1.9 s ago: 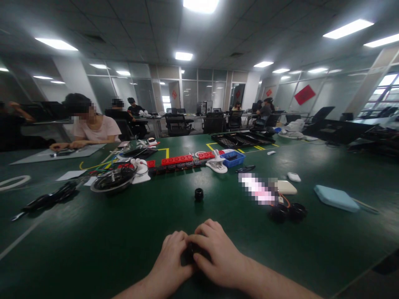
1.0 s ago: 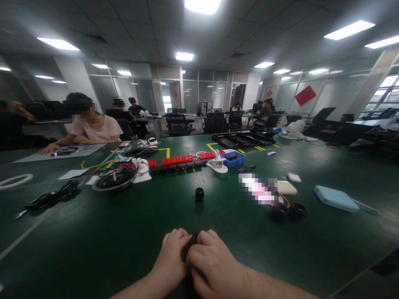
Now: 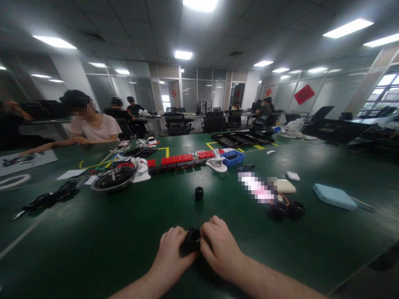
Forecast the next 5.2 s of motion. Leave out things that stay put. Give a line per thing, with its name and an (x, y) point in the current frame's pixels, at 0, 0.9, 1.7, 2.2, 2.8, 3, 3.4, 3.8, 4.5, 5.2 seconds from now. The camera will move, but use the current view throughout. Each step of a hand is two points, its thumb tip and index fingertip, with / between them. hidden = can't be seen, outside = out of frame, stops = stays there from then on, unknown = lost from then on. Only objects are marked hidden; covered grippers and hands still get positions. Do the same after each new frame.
black cylindrical connector: (192, 241) (195, 244) (194, 248) (195, 248) (195, 248) (194, 249) (190, 255) (187, 261) (193, 245) (195, 246)
left hand: (197, 249)/(192, 246) (190, 256)/(193, 251) (190, 259)/(193, 252) (193, 260)/(195, 251) (197, 255)/(193, 252) (196, 257)/(193, 252) (192, 255)/(193, 255) (192, 254)/(192, 255) (199, 255)/(194, 250) (199, 259)/(194, 251)
right hand: (204, 240)/(204, 243) (191, 256)/(192, 226) (194, 261)/(190, 238) (194, 261)/(191, 237) (189, 266)/(190, 238) (187, 264)/(193, 247) (178, 277)/(189, 256) (179, 297)/(189, 272) (203, 265)/(204, 261) (198, 253)/(198, 239)

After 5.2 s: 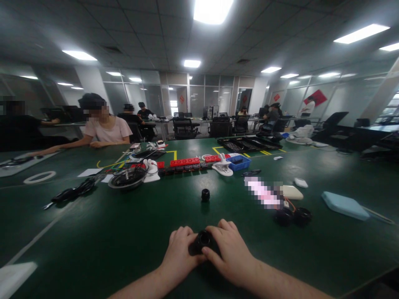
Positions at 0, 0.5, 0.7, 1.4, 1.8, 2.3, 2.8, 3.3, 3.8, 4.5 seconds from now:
black cylindrical connector: (202, 243) (200, 245) (201, 245) (203, 244) (203, 243) (204, 242) (205, 244) (202, 247) (199, 253) (197, 239)
left hand: (205, 255)/(200, 248) (198, 256)/(200, 249) (200, 256)/(198, 249) (202, 256)/(200, 249) (201, 257)/(200, 248) (208, 256)/(201, 246) (206, 256)/(201, 246) (202, 257)/(200, 247) (201, 252)/(200, 249) (201, 249)/(197, 243)
right hand: (204, 248)/(205, 236) (199, 254)/(198, 237) (200, 253)/(198, 239) (202, 255)/(199, 238) (203, 255)/(198, 238) (204, 259)/(202, 237) (204, 253)/(201, 240) (204, 254)/(197, 243) (195, 273)/(196, 261) (205, 258)/(205, 256)

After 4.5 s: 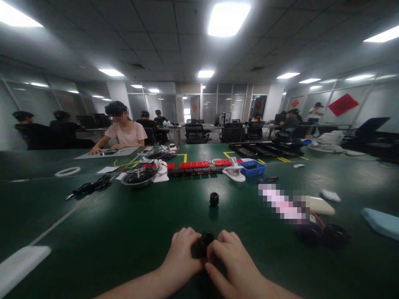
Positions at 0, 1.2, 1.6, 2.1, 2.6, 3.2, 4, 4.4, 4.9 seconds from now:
black cylindrical connector: (203, 246) (209, 250) (209, 253) (209, 252) (210, 251) (210, 254) (206, 258) (205, 261) (205, 270)
left hand: (207, 258)/(202, 251) (210, 264)/(205, 256) (209, 268)/(205, 257) (206, 269)/(205, 257) (210, 268)/(206, 258) (210, 267)/(206, 258) (206, 264)/(204, 256) (211, 267)/(205, 257) (204, 262)/(208, 255)
right hand: (211, 268)/(211, 266) (208, 259)/(208, 242) (209, 267)/(206, 247) (210, 269)/(203, 239) (206, 267)/(207, 238) (209, 265)/(204, 241) (202, 276)/(201, 254) (200, 282)/(196, 257) (200, 289)/(198, 269)

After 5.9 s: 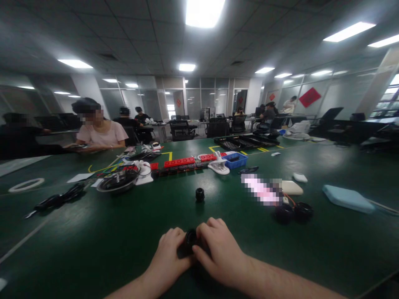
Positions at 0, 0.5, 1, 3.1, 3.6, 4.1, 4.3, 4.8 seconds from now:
black cylindrical connector: (190, 243) (192, 243) (194, 245) hidden (197, 236) (193, 244) (193, 245) (189, 236)
right hand: (198, 248)/(199, 243) (197, 243)/(196, 236) (193, 254)/(190, 238) unknown

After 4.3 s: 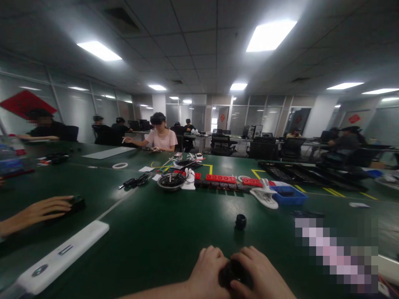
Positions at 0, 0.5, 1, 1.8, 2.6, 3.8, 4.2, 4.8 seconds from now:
black cylindrical connector: (233, 275) (230, 263) (225, 262) (228, 259) (227, 265) hidden (231, 268) (223, 270)
left hand: (237, 295)/(230, 275) (230, 276)/(226, 268) (225, 264)/(230, 267) (228, 270)/(227, 267) (234, 279)/(232, 271) unknown
right hand: (236, 282)/(230, 263) (237, 270)/(232, 258) (225, 286)/(231, 281) (236, 272)/(241, 278) (232, 267)/(243, 264) unknown

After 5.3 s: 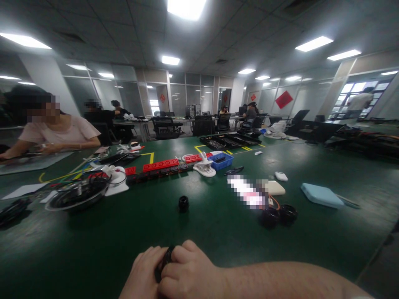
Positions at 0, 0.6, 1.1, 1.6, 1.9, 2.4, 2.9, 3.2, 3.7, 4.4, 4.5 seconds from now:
black cylindrical connector: (165, 263) (166, 254) (165, 256) (167, 259) (168, 260) (171, 271) (170, 267) (171, 266) (170, 267) (164, 273) (164, 274)
left hand: (163, 272)/(170, 253) (163, 267)/(168, 260) (168, 264)/(168, 262) (171, 269)/(167, 265) (171, 269)/(170, 265) (169, 282)/(173, 269) (169, 279)/(173, 264) (170, 276)/(170, 268) (168, 276)/(171, 263) (170, 273)/(167, 270) (171, 272)/(168, 270)
right hand: outside/(169, 286) (169, 283)/(175, 271) (171, 275)/(169, 253) (166, 278)/(172, 247) (173, 276)/(167, 248) (169, 290)/(164, 263) (165, 287)/(162, 253) (166, 286)/(164, 253) (167, 289)/(161, 255) outside/(165, 268) outside/(165, 270)

